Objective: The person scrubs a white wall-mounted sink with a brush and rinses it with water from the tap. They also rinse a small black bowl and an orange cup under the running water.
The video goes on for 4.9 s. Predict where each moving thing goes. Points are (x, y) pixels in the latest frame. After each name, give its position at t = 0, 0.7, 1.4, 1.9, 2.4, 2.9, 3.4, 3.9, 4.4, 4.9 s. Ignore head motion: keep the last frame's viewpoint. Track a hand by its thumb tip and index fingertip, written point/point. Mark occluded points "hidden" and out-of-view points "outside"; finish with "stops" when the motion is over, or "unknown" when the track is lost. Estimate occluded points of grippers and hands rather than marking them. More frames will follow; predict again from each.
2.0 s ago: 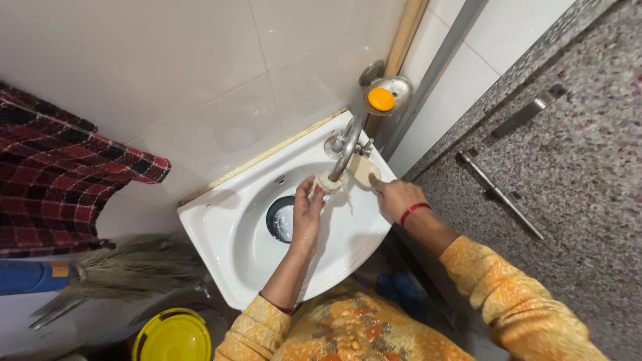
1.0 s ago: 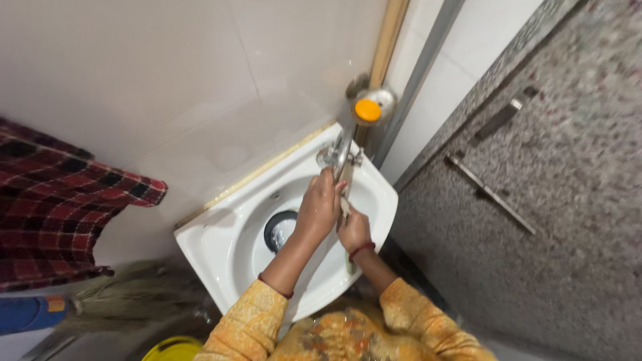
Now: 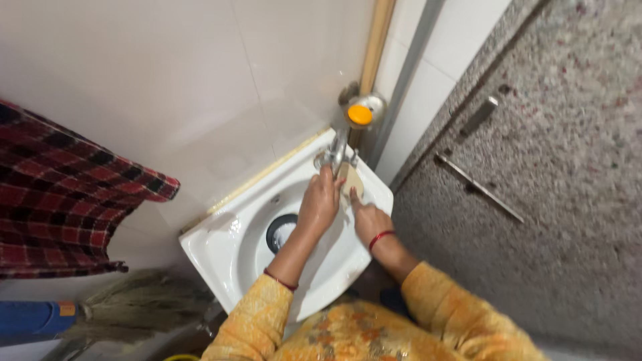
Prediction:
cream scrub brush with green handle: (353, 192) (352, 196) (345, 189) (349, 173) (338, 185) (326, 191) (326, 147) (320, 181) (314, 192) (314, 205)
small black bowl: (285, 235) (285, 235) (285, 235) (285, 235) (285, 235) (303, 231) (307, 242) (309, 249) (272, 281) (247, 331)
curved chrome tap spout: (339, 150) (337, 154) (337, 153) (341, 156) (372, 154) stops
left hand: (340, 180)/(332, 168) (343, 181)/(332, 169) (344, 183)/(331, 175) (353, 177)/(343, 179) (339, 197)/(318, 182) (289, 238)/(283, 231) (289, 254)/(284, 235) (294, 254)/(287, 234) (254, 291)/(253, 266) (220, 335)/(228, 313)
right hand: (363, 214)/(352, 187) (365, 208)/(346, 186) (352, 200)/(341, 189) (361, 193)/(357, 189) (347, 200)/(332, 179) (326, 186)/(324, 181) (322, 141)/(324, 141) (322, 177)/(319, 178) (316, 202)/(310, 187) (310, 209)/(311, 213)

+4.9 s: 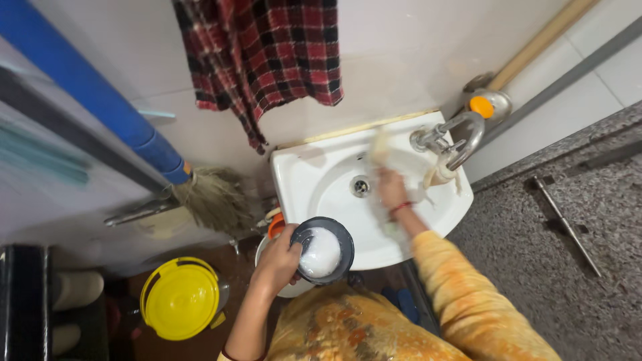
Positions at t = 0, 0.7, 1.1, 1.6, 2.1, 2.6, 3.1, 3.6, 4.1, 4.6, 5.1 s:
cream scrub brush with green handle: (382, 168) (302, 220) (304, 250) (265, 232) (356, 294) (340, 302) (359, 307) (356, 321) outside (387, 316) (426, 286)
small black bowl: (322, 251) (307, 283) (290, 319) outside outside outside outside (277, 351) (288, 358) (284, 330) (262, 342)
left hand: (297, 245)/(302, 229) (286, 272)/(282, 252) (273, 305)/(270, 287) (260, 357)/(255, 333) outside outside/(268, 349) outside/(274, 345) (253, 340)/(251, 316) (278, 331)/(279, 314) (261, 316)/(257, 301) (238, 336)/(233, 319)
right hand: (378, 170)/(375, 174) (317, 222)/(307, 215) (313, 241)/(307, 241) (258, 243)/(255, 238) (359, 300)/(363, 295) (343, 310)/(343, 304) (367, 322)/(365, 311) (357, 330)/(358, 315) outside/(306, 360) (384, 324)/(388, 315) (429, 289)/(414, 290)

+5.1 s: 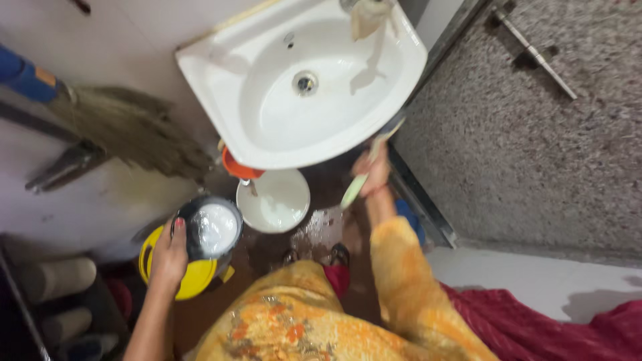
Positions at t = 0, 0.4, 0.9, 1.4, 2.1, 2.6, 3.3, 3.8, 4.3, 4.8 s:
cream scrub brush with green handle: (376, 148) (416, 123) (435, 102) (421, 113) (335, 95) (332, 64) (315, 56) (282, 90) (290, 98) (278, 97)
small black bowl: (210, 228) (241, 224) (285, 217) (303, 219) (300, 235) (295, 202) (295, 177) (295, 179) (296, 179) (290, 189)
left hand: (179, 225)/(180, 219) (213, 219)/(211, 214) (258, 209)/(252, 202) (277, 212)/(270, 205) (275, 231)/(271, 224) (269, 194)/(272, 185) (274, 170)/(276, 164) (274, 177)/(274, 169) (272, 171)/(276, 165) (265, 181)/(266, 174)
right hand: (380, 150)/(365, 156) (424, 111)/(409, 118) (431, 97)/(427, 108) (412, 116)/(416, 122) (345, 105)/(342, 95) (339, 69)/(345, 71) (325, 69)/(328, 68) (296, 97)/(297, 93) (291, 102)/(300, 108) (280, 87)/(282, 91)

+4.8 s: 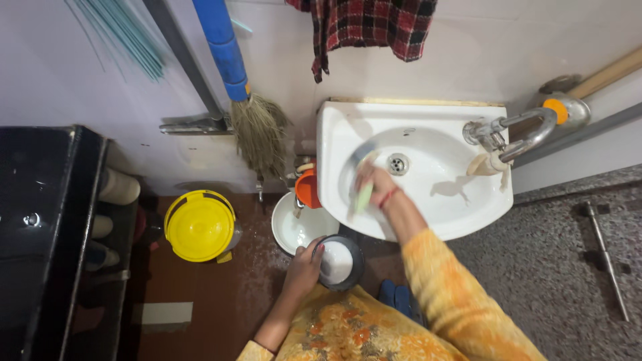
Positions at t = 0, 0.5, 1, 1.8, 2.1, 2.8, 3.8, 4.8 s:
cream scrub brush with green handle: (365, 175) (370, 172) (382, 168) (408, 172) (386, 175) (406, 148) (459, 112) (431, 124)
small black bowl: (337, 263) (342, 255) (340, 249) (343, 258) (344, 252) (336, 256) (321, 245) (315, 251)
left hand: (321, 245)/(322, 235) (327, 237)/(328, 227) (324, 233)/(324, 225) (331, 239)/(331, 231) (330, 236)/(331, 227) (319, 241)/(321, 230) (304, 227)/(304, 222) (296, 235)/(298, 224)
right hand: (368, 163)/(368, 168) (377, 160)/(373, 168) (378, 160)/(376, 163) (452, 344)/(433, 335) (382, 167)/(387, 172) (394, 149)/(398, 144) (451, 115)/(452, 109) (432, 135)/(428, 127)

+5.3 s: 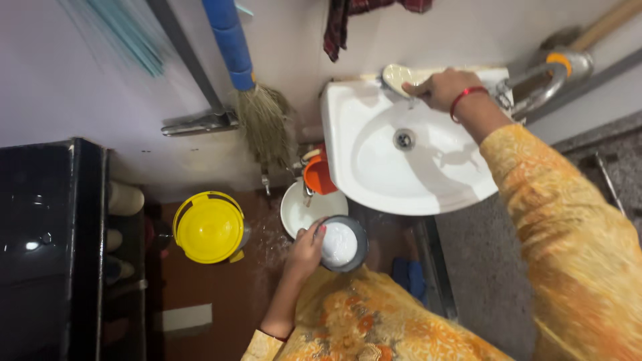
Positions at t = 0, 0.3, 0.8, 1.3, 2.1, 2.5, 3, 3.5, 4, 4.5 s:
cream scrub brush with green handle: (411, 87) (351, 122) (358, 118) (344, 160) (373, 216) (391, 235) (346, 197) (458, 242) (514, 224) (536, 204)
small black bowl: (340, 244) (340, 245) (338, 247) (345, 266) (334, 304) (323, 307) (322, 312) (334, 309) (356, 294) (370, 273)
left hand: (323, 226)/(323, 216) (324, 231)/(325, 220) (321, 230)/(323, 220) (326, 250)/(327, 238) (311, 298)/(308, 285) (302, 299)/(299, 285) (303, 301)/(298, 289) (319, 297)/(317, 284) (347, 281)/(343, 273) (362, 259)/(361, 255)
right hand: (405, 92)/(399, 88) (361, 135)/(350, 127) (355, 124)/(347, 114) (333, 156)/(333, 152) (377, 227)/(362, 214) (402, 248)/(380, 236) (357, 220)/(349, 199) (464, 235)/(452, 228) (514, 224)/(503, 213) (530, 211)/(525, 204)

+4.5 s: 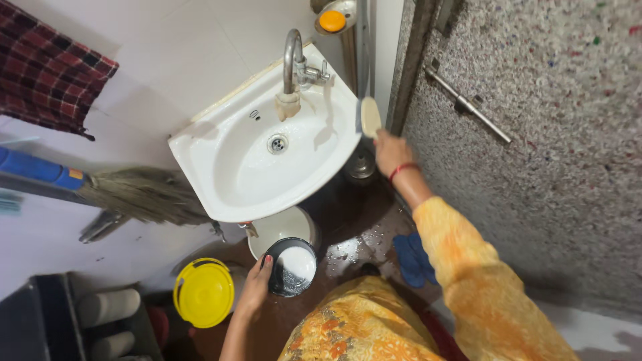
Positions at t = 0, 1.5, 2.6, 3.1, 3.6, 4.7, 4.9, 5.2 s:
cream scrub brush with green handle: (374, 130) (338, 160) (345, 98) outside outside (322, 33) (327, 54) (310, 124)
small black bowl: (290, 267) (258, 290) (271, 142) (266, 132) (268, 122) (275, 114) (269, 125) (242, 131)
orange soap bar: (332, 21) (332, 21) (332, 21) outside (278, 6) stops
left hand: (269, 259)/(278, 255) (233, 286)/(238, 275) (250, 133)/(253, 132) (245, 126)/(249, 125) (250, 109)/(254, 110) (256, 100)/(264, 106) (249, 111)/(258, 115) (220, 121)/(231, 126)
right hand: (378, 138)/(377, 135) (342, 167)/(345, 163) (363, 108)/(353, 94) outside outside (321, 52)/(323, 39) (317, 72)/(322, 66) (317, 132)/(324, 116)

